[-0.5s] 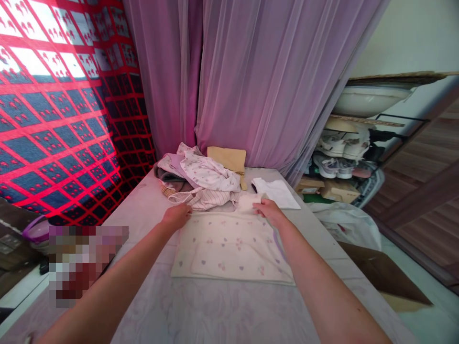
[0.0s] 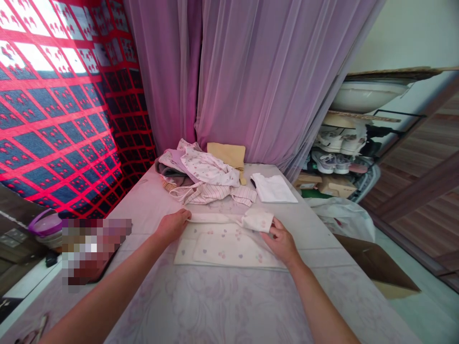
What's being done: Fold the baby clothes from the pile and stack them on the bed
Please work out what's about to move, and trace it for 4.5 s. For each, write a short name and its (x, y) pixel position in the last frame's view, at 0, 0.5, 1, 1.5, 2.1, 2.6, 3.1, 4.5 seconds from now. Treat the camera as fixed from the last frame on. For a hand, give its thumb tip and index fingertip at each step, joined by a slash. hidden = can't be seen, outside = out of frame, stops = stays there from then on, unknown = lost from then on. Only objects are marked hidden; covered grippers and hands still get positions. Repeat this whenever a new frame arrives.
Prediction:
left hand: (185, 220)/(189, 220) (181, 223)/(188, 222) (223, 232)/(226, 225) (222, 235)/(226, 225) (221, 235)/(224, 222) (220, 235)/(222, 221) (221, 235)/(222, 221) (219, 225)/(218, 227)
right hand: (262, 232)/(259, 231) (262, 243)/(258, 241) (271, 219)/(268, 221) (270, 258)/(263, 254) (267, 217)/(267, 213) (269, 218)/(268, 216) unknown

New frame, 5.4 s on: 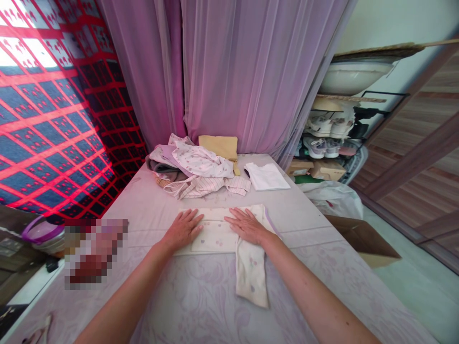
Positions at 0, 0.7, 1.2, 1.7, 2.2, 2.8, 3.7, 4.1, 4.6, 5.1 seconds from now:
left hand: (202, 225)/(203, 216) (198, 211)/(199, 210) (195, 210)/(193, 208) (228, 225)/(229, 214) (229, 227)/(230, 216) (217, 227)/(208, 210) (201, 218)/(194, 207) (202, 223)/(198, 211) (240, 266)/(250, 263) (245, 245)/(247, 247)
right hand: (231, 224)/(225, 218) (245, 216)/(243, 207) (245, 215)/(245, 207) (248, 215)/(244, 211) (246, 214)/(244, 206) (239, 217)/(237, 209) (239, 218)/(238, 209) (246, 213)/(241, 207) (265, 204)/(258, 202) (269, 204)/(265, 201)

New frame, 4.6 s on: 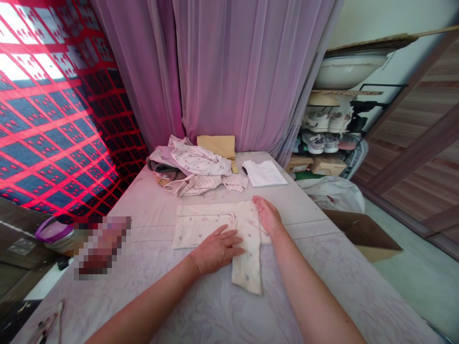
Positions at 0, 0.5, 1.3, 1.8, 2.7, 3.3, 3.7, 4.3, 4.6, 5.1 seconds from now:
left hand: (236, 258)/(245, 254) (239, 237)/(242, 239) (205, 205)/(200, 202) (201, 202)/(201, 196) (185, 214)/(186, 217) (187, 219)/(186, 221) (204, 224)/(204, 213) stops
right hand: (260, 199)/(254, 198) (264, 199)/(261, 197) (249, 210)/(245, 204) (246, 201)/(243, 196) (248, 201)/(248, 203) (249, 209)/(250, 212) (243, 204)/(242, 206) (260, 198)/(256, 196) (261, 199)/(257, 197) (263, 202)/(260, 203)

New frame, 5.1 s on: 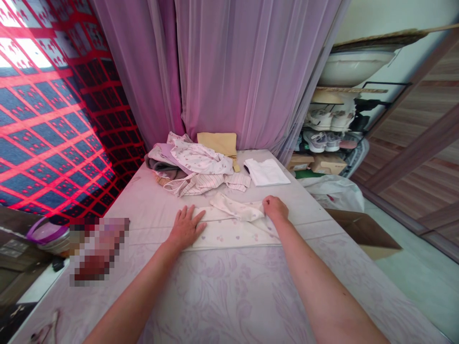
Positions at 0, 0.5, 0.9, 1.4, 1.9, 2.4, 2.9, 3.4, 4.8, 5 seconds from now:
left hand: (204, 224)/(203, 212) (191, 222)/(192, 216) (187, 221)/(188, 223) (207, 226)/(206, 212) (213, 202)/(208, 201) (214, 201)/(213, 201) (205, 208)/(201, 200) (197, 215)/(200, 210) (193, 217)/(195, 217) (212, 218)/(212, 209)
right hand: (266, 202)/(262, 203) (250, 210)/(249, 213) (252, 212)/(250, 213) (252, 210)/(250, 208) (255, 214)/(251, 206) (255, 214)/(250, 206) (255, 212)/(251, 206) (249, 205)/(248, 200) (239, 226)/(233, 227) (232, 218)/(226, 214)

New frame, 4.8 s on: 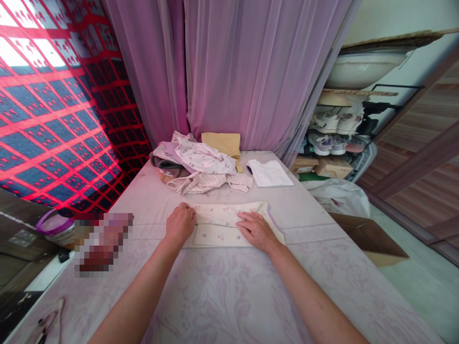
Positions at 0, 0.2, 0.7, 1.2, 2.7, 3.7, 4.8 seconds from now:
left hand: (195, 215)/(197, 215) (214, 216)/(214, 208) (215, 211)/(217, 208) (199, 205)/(199, 206) (206, 229)/(210, 220) (209, 228)/(215, 219) (242, 223)/(243, 221)
right hand: (240, 225)/(234, 226) (233, 217)/(228, 213) (227, 222)/(224, 211) (227, 221)/(226, 209) (254, 206)/(256, 213) (253, 204)/(254, 204) (259, 204)/(258, 201)

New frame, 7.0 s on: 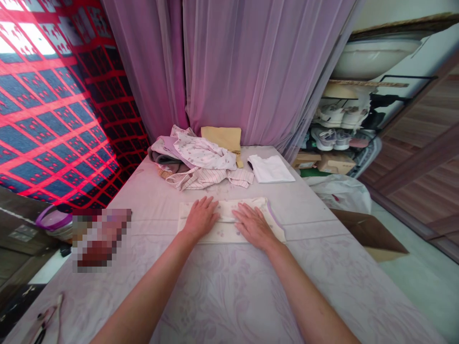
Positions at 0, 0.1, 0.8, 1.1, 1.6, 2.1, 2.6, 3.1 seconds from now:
left hand: (215, 214)/(215, 203) (218, 216)/(217, 205) (248, 232)/(247, 214) (242, 223)/(246, 217) (244, 226)/(246, 216) unknown
right hand: (238, 224)/(233, 212) (236, 229)/(230, 217) (264, 200)/(266, 197) (266, 205)/(263, 200) (263, 197)/(262, 193) (260, 198)/(261, 193) (253, 199)/(254, 199) (255, 195)/(257, 197)

